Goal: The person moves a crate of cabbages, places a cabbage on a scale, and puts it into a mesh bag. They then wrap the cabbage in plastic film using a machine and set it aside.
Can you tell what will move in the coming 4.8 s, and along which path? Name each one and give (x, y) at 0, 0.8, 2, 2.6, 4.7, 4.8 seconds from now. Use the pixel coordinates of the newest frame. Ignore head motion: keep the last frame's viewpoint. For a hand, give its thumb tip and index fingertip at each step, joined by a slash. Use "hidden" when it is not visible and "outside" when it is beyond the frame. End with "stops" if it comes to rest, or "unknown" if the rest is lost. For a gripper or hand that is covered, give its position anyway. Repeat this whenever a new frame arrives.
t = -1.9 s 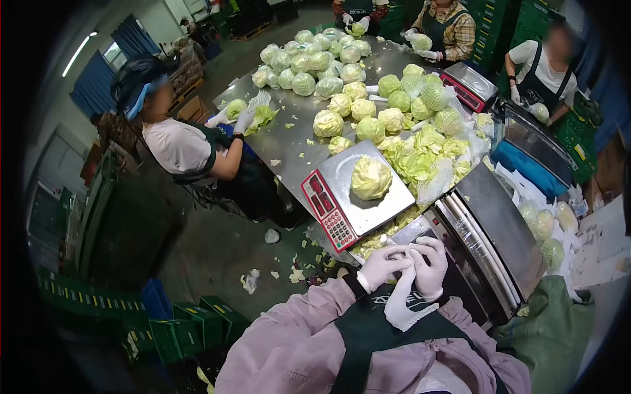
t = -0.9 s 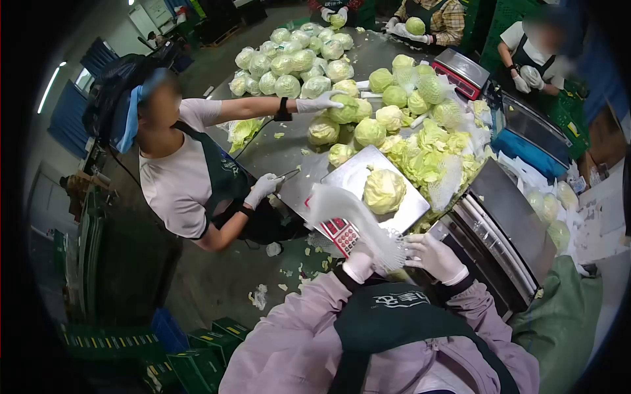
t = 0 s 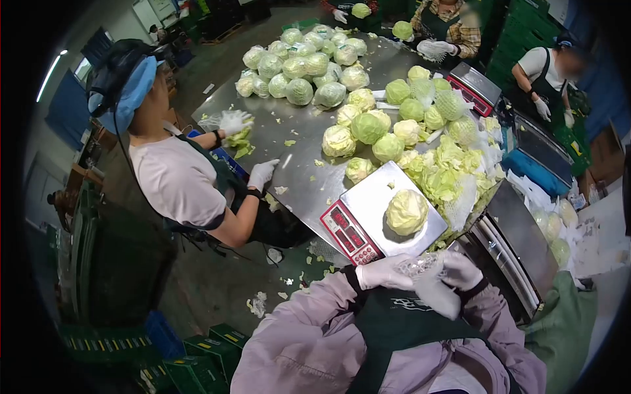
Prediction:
pale yellow cabbage: (406, 212) (403, 230) (420, 242) (419, 218) stops
white foam mesh sleeve: (430, 282) (408, 243) (419, 245) (418, 221) (421, 218) (421, 218)
small light green cabbage: (359, 170) (359, 170) (359, 170) (361, 167) (386, 204) (386, 204)
left hand: (408, 275)/(425, 258) (384, 226)/(395, 227) (395, 213)/(415, 215) (362, 154)/(345, 158) (381, 220)/(385, 202) (432, 214)/(415, 203)
right hand: (444, 262)/(428, 264) (430, 234)/(425, 232) (450, 216)/(441, 211) (439, 209)/(442, 202) (569, 260)/(570, 263) (561, 262)/(560, 265)

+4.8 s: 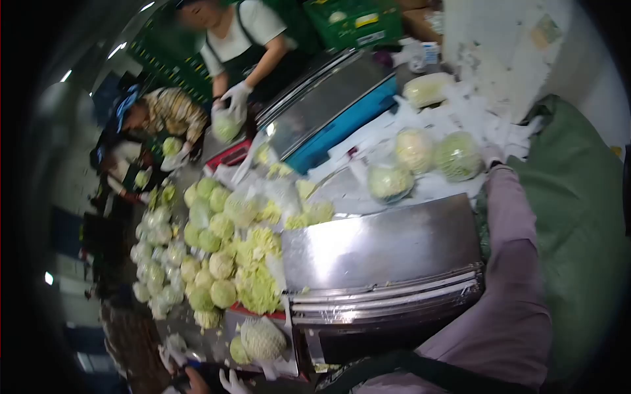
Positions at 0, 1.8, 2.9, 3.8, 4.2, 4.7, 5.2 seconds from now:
small light green cabbage: (242, 351) (242, 351) (242, 351) (242, 368) outside outside (289, 387)
white foam mesh sleeve: hidden outside outside (241, 380) outside (288, 391) (281, 382)
left hand: (232, 371)/(225, 367) outside/(272, 392) outside (235, 374)/(240, 365) outside (226, 378)/(228, 371) (252, 351)/(236, 334)
right hand: (477, 148)/(482, 147) outside (264, 387)/(261, 379) (229, 379)/(230, 369) (245, 392)/(249, 390) (289, 380)/(276, 378) (293, 385)/(280, 371)

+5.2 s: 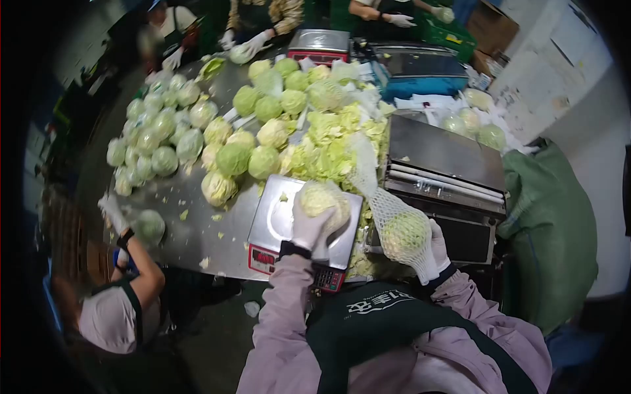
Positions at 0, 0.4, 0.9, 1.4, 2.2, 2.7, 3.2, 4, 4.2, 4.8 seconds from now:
pale yellow cabbage: (323, 205) (345, 180) (462, 122) (466, 132) (471, 136) (471, 136) (471, 136) (487, 142) (483, 155) (477, 155)
white foam mesh sleeve: (324, 209) (345, 185) (460, 124) (464, 135) (468, 139) (468, 139) (468, 139) (485, 144) (482, 156) (477, 155)
small light green cabbage: (406, 236) (451, 210) (471, 163) (470, 168) (470, 168) (470, 168) (470, 168) (481, 159) (473, 127) (472, 129)
white foam mesh sleeve: (400, 229) (450, 208) (470, 163) (469, 169) (469, 169) (469, 169) (469, 169) (480, 159) (472, 127) (472, 129)
clear plastic film: hidden hidden hidden hidden (481, 185) (480, 193) (480, 124) (482, 151) (479, 140) (469, 145)
left hand: (331, 210)/(306, 189) (329, 174)/(350, 169) (466, 111)/(463, 114) (471, 129)/(460, 114) (440, 170)/(450, 163) (442, 188)/(441, 191) (453, 96)/(459, 90) (474, 176)/(484, 156) (471, 118)/(473, 147) (439, 142)/(440, 114)
right hand: (430, 218)/(405, 211) (473, 201)/(452, 189) (481, 153)/(472, 151) (483, 143)/(481, 136) (511, 190)/(505, 183) (508, 199)/(505, 202) (505, 121)/(503, 109) (506, 164)/(492, 141) (488, 137)/(478, 154) (489, 158)/(487, 136)

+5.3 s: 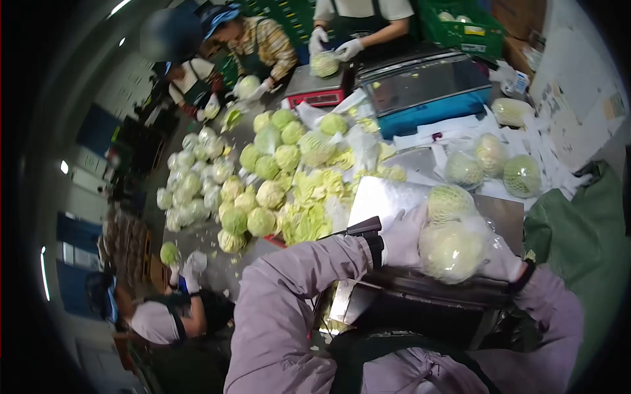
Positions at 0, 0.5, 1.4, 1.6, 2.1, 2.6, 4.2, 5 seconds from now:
pale yellow cabbage: (452, 250) (384, 325) (397, 333) (414, 341) outside outside (473, 159) (432, 142)
white foam mesh sleeve: (452, 250) (384, 329) (395, 336) (413, 344) outside outside (472, 160) (432, 142)
small light green cabbage: (450, 206) (387, 362) (384, 361) (398, 370) hidden hidden (492, 129) (409, 137)
white foam mesh sleeve: (450, 206) (384, 364) (383, 363) (398, 372) hidden hidden (492, 129) (409, 137)
clear plastic film: (452, 241) (396, 334) (391, 345) (406, 355) outside outside (479, 147) (423, 140)
left hand: (433, 266)/(440, 205) (341, 337)/(360, 363) (370, 330)/(374, 336) (395, 346)/(402, 351) outside outside (328, 339)/(337, 330) unknown
right hand: (474, 231)/(455, 226) (457, 356)/(424, 364) (424, 354)/(421, 357) (414, 355)/(411, 354) outside outside (501, 140)/(494, 140) (554, 191)/(554, 192)

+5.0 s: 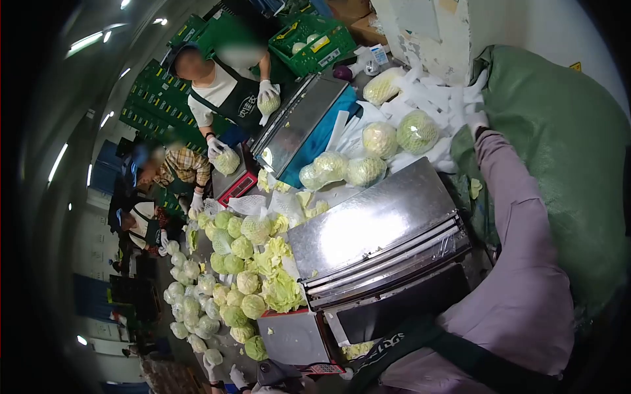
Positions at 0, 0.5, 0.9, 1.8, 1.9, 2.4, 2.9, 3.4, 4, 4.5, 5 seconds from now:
white foam mesh sleeve: hidden hidden (453, 113) (299, 138) (292, 165) (273, 317) (276, 328) (291, 344) (296, 366) (358, 380) outside
large green cabbage: (256, 348) (256, 348) (256, 348) (256, 348) (256, 348) (255, 345) (257, 359) (287, 350) stops
left hand: outside outside/(201, 340) (282, 388)/(210, 327) outside outside (251, 347)/(242, 360) (248, 368)/(246, 370) (291, 365)/(263, 356) (306, 381)/(304, 372) (311, 386)/(302, 372) (310, 389)/(306, 383)
right hand: (461, 115)/(464, 115) (454, 113)/(466, 101) (455, 129)/(459, 124) (329, 144)/(322, 129) (317, 158)/(311, 146) (293, 332)/(292, 324) (294, 345)/(300, 344) (310, 361)/(314, 361) (298, 375)/(288, 354) (310, 356)/(304, 357) (302, 380)/(297, 378)

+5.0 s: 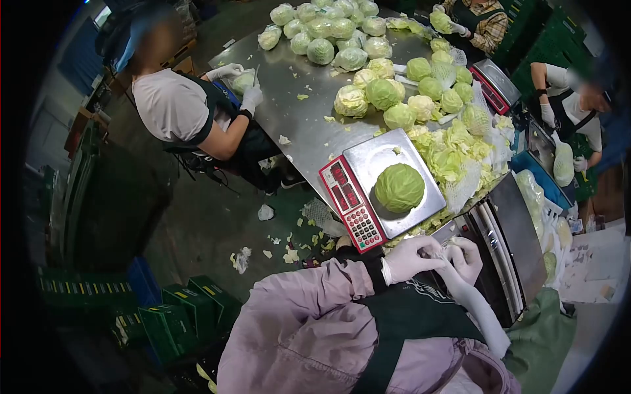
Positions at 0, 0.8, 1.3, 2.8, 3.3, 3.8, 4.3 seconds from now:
white foam mesh sleeve: (471, 298) (433, 269) (431, 274) (431, 242) (427, 242) (426, 243) (433, 275)
left hand: (440, 264)/(439, 253) (417, 260)/(425, 258) (416, 261)/(424, 255) (392, 182)/(391, 180) (399, 227)/(400, 226) (408, 184)/(417, 173) (411, 196)/(409, 164)
right hand: (449, 249)/(454, 243) (446, 250)/(429, 235) (428, 255)/(424, 246) (417, 206)/(422, 183) (420, 198)/(421, 179) (416, 200)/(417, 191) (416, 235)/(409, 219)

